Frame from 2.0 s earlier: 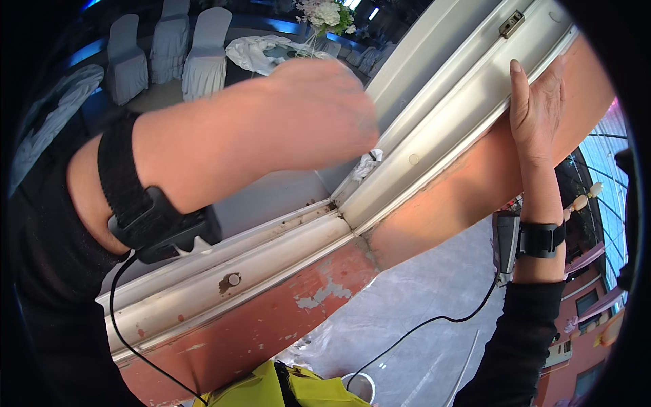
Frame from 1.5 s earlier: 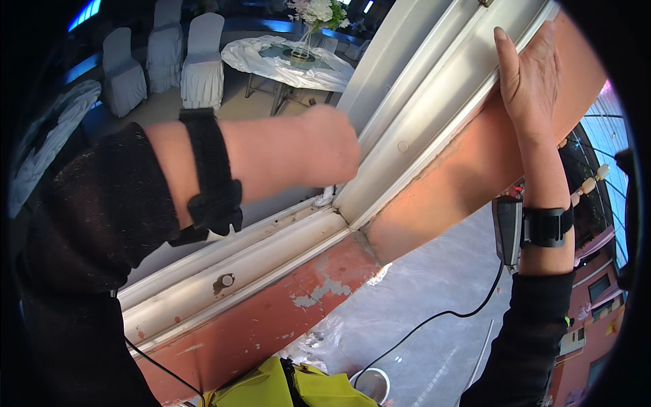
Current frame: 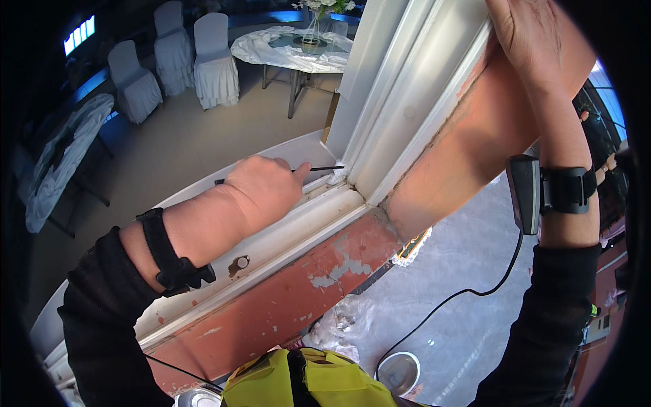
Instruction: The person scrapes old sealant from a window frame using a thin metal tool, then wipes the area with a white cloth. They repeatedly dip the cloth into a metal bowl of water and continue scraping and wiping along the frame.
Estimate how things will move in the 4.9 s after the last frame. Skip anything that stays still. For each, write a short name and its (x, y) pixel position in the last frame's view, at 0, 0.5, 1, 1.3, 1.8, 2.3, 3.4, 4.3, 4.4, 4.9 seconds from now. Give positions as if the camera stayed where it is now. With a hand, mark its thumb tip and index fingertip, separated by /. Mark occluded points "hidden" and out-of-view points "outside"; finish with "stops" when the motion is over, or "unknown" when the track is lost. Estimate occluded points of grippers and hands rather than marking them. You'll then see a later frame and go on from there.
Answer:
thin black stick: (310, 170) (302, 188) (318, 173) (311, 186) (321, 174) (317, 182) (316, 183) (274, 196) (283, 195) (251, 213)
small crumpled white wipe: (337, 175) (332, 183) (331, 179) (332, 182) (328, 181) (329, 182) (331, 180) (300, 195) (305, 195) (286, 204)
left hand: (278, 190)/(297, 170) (269, 204)/(285, 189) (288, 192)/(302, 177) (282, 201)/(287, 192) (289, 193)/(305, 174) (286, 203)/(300, 184) (280, 206)/(299, 184) (230, 226)/(253, 200) (237, 224)/(265, 195) (206, 243)/(230, 210)

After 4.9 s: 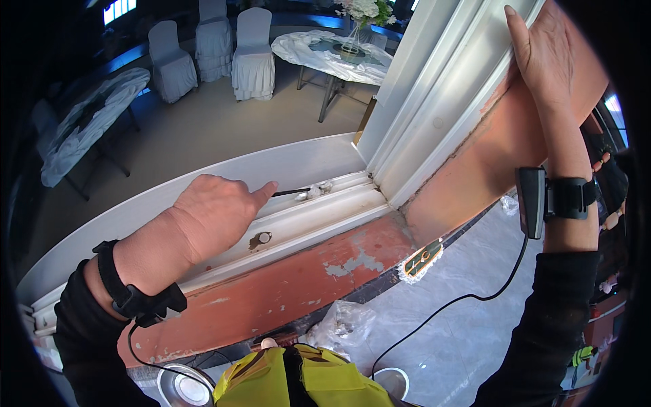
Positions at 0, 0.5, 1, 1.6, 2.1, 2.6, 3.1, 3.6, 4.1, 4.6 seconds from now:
thin black stick: (282, 193) (333, 185) (324, 170) (213, 243) (197, 334) (265, 312) (288, 288) (292, 284) stops
small crumpled white wipe: (315, 190) (353, 181) hidden hidden hidden hidden hidden hidden hidden hidden
left hand: (233, 213)/(262, 187) (304, 205)/(319, 185) (280, 183)/(287, 179) (181, 285)/(186, 274) (196, 361)/(187, 355) (57, 338)/(47, 318) unknown

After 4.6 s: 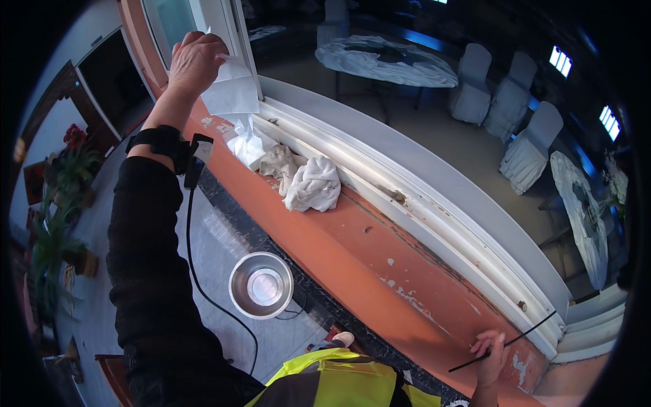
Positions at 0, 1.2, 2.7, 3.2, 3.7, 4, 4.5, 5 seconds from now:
thin black stick: (505, 345) (506, 345) hidden hidden hidden hidden (510, 330) (500, 328)
white wipe sheet: (230, 90) (207, 94) (267, 298) (254, 285) (259, 291) (239, 285) hidden hidden
left hand: (217, 58)/(225, 48) (178, 78)/(174, 75) (256, 295)/(255, 296) (261, 295)/(260, 291) (250, 289)/(252, 289) (226, 280)/(232, 275) (242, 250)/(252, 251) (409, 259)/(410, 261)

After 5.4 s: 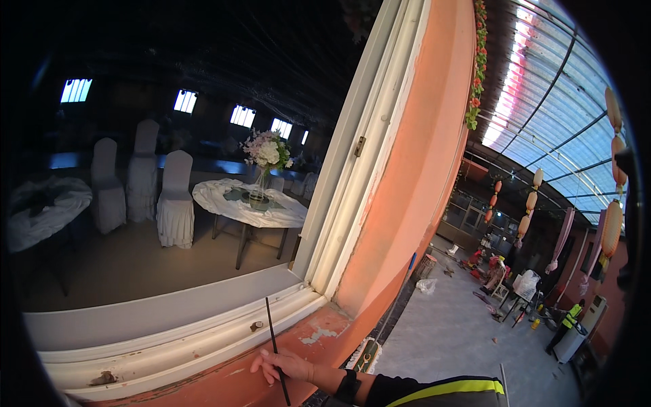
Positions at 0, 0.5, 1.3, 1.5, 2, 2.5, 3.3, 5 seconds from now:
thin black stick: (276, 351) (277, 350) (279, 351) (279, 350) (281, 349) (279, 343) (426, 190) (414, 181)
white wipe sheet: hidden hidden hidden hidden hidden hidden (368, 162) (350, 211)
left hand: (199, 382)/(201, 381) (202, 389)/(204, 388) outside outside unknown
right hand: (262, 348)/(258, 372) (264, 349)/(255, 371) (266, 348)/(255, 370) (266, 348)/(254, 369) (268, 345)/(257, 367) (272, 341)/(263, 360) (421, 196)/(424, 208) (407, 186)/(421, 196)

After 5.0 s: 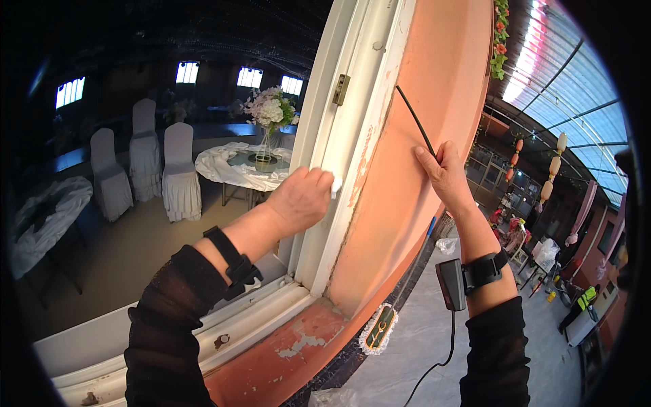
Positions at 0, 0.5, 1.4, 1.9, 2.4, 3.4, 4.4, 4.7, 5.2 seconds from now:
thin black stick: (426, 138) (427, 136) (417, 124) (368, 147) (358, 132) (328, 107) (344, 102) (339, 99) (332, 102)
white wipe sheet: (336, 184) (344, 144) (359, 71) (359, 75) (369, 64) (371, 64) (363, 61) (357, 63) (363, 63)
left hand: (318, 206)/(319, 196) (304, 274)/(303, 270) (354, 78)/(359, 77) (344, 82)/(359, 79) (348, 156)/(348, 136) (286, 144)/(307, 117) (320, 153)/(330, 115) (314, 140)/(325, 108) (296, 143)/(313, 115)
right hand: (417, 147)/(437, 161) (417, 146)/(437, 160) (424, 140)/(424, 158) (366, 145)/(358, 147) (355, 122)/(350, 122) (375, 114)/(370, 77) (422, 123)/(425, 83) (384, 99)/(370, 68) (377, 96)/(370, 71)

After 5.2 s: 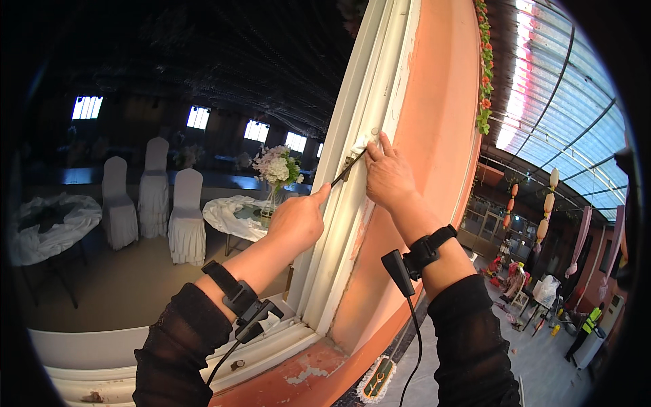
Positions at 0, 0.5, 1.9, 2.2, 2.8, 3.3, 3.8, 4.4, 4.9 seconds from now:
thin black stick: (339, 177) (352, 163) (374, 103) (376, 68) (363, 111) (348, 176) (347, 192) (334, 211) (332, 214)
white wipe sheet: (363, 144) (369, 132) (387, 79) (392, 56) (380, 91) (369, 141) (367, 155) (353, 186) (356, 190)
left hand: (312, 208)/(324, 187) (339, 193)/(344, 171) (350, 130)/(362, 106) (365, 87)/(361, 79) (341, 147)/(352, 115) (314, 220)/(336, 183) (321, 233)/(338, 195) (301, 252)/(319, 215) (302, 255)/(318, 223)
right hand: (373, 170)/(368, 149) (415, 184)/(432, 151) (406, 187)/(436, 155) (404, 187)/(432, 154) (404, 185)/(432, 153) (406, 186)/(435, 153) (409, 184)/(436, 151) (385, 204)/(363, 182) (379, 202)/(365, 180)

